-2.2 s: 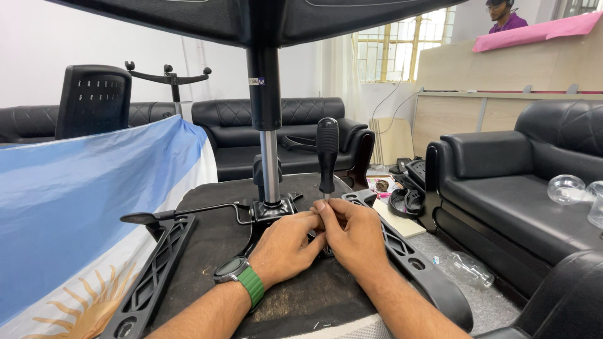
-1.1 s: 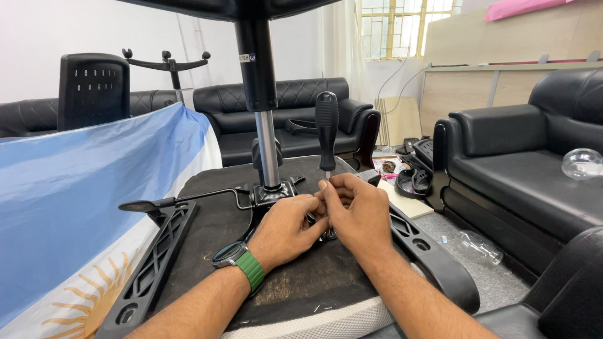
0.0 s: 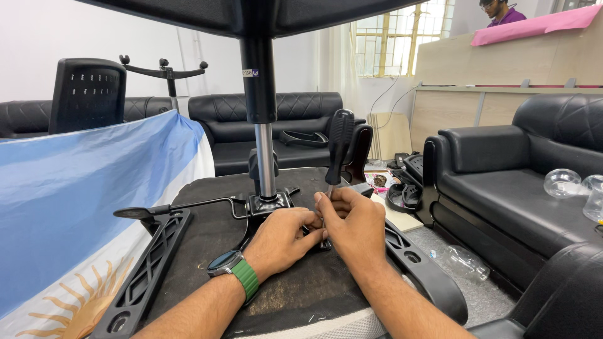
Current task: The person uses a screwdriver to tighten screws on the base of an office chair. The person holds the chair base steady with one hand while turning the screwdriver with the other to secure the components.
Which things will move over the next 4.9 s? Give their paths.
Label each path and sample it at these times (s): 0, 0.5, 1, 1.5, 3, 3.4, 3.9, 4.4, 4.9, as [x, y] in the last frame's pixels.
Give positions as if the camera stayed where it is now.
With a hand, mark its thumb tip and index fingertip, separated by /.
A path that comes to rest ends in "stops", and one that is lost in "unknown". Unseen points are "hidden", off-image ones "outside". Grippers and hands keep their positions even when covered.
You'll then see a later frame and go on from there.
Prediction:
black-handled screwdriver: [335, 165] [326, 165] [320, 164] [323, 162] [327, 165] [336, 164] [330, 163] [336, 163] [327, 163]

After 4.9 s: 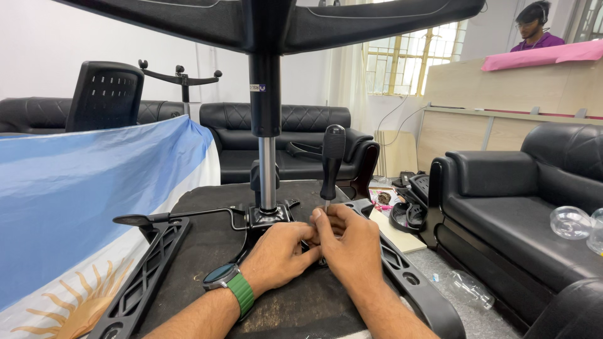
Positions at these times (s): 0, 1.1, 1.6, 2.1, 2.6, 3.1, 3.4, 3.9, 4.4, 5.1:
black-handled screwdriver: [330, 180] [332, 179] [326, 180] [337, 182] [336, 181] [321, 178] [340, 177] [366, 180] [312, 202] [262, 292]
left hand: [323, 254]/[317, 250] [320, 261]/[314, 255] [320, 263]/[313, 255] [319, 263]/[313, 257] [323, 266]/[306, 261] [321, 260]/[308, 256] [323, 253]/[311, 249] [306, 228]/[301, 225] [276, 248]/[272, 251] [199, 241]/[195, 252]
right hand: [319, 214]/[320, 213] [324, 212]/[318, 214] [317, 213]/[316, 217] [322, 213]/[317, 216] [319, 213]/[322, 216] [315, 213]/[318, 214] [323, 210]/[325, 209] [328, 203]/[327, 202] [290, 235]/[291, 231] [200, 274]/[206, 269]

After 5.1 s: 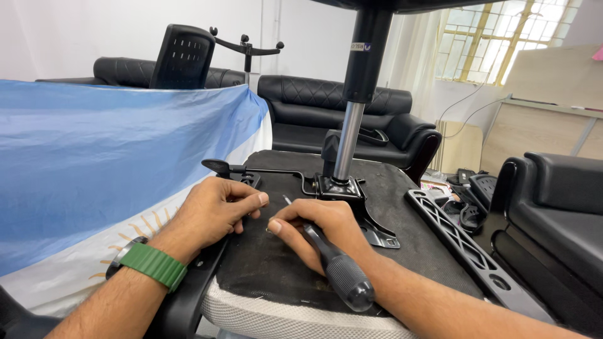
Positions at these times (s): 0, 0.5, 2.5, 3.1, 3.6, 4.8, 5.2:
black-handled screwdriver: [330, 256] [277, 240] [202, 250] [283, 195] [377, 170] [421, 127] [410, 117]
left hand: [267, 200]/[261, 210] [220, 205]/[221, 219] unknown
right hand: [274, 228]/[278, 225] [218, 212]/[226, 220] [132, 249]/[152, 264] [237, 170]/[223, 199] [349, 144]/[328, 181] [394, 130]/[399, 140] [395, 125]/[399, 130]

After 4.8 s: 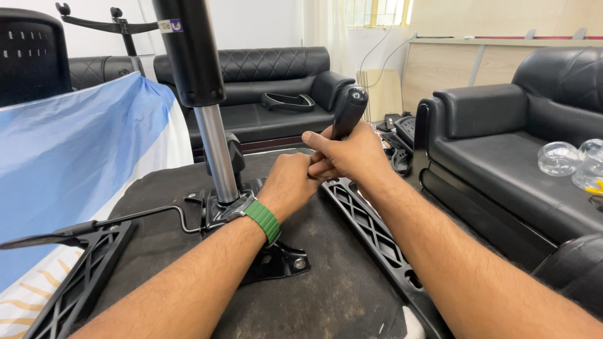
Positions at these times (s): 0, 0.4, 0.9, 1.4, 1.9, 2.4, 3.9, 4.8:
black-handled screwdriver: [342, 127] [330, 112] [331, 102] [340, 106] [343, 109] [345, 116] stops
left hand: [320, 178]/[314, 177] [330, 174]/[323, 171] [342, 159]/[335, 161] [344, 162]/[339, 159] [346, 163]/[343, 162] [345, 158]/[344, 156] [345, 161]/[343, 160] [344, 164]/[341, 162]
right hand: [308, 136]/[319, 146] [313, 125]/[321, 130] [324, 114]/[337, 104] [331, 118]/[349, 106] [335, 123]/[349, 114] [339, 128]/[345, 119] [333, 128]/[348, 126] [338, 130]/[338, 124]

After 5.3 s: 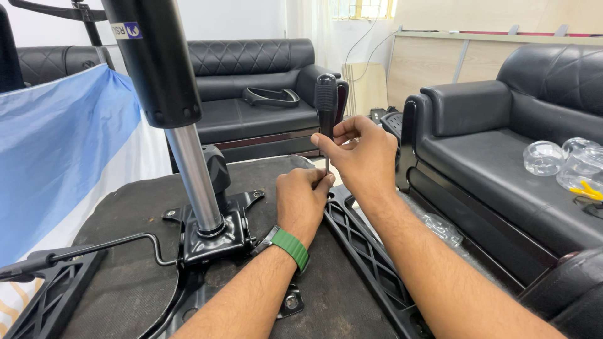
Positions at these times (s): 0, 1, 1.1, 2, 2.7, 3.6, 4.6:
right hand: [317, 138]/[338, 135] [319, 141]/[330, 140] [318, 139]/[328, 137] [318, 139]/[333, 139] [325, 139]/[326, 146] [325, 134]/[322, 133] [321, 152]/[334, 152]

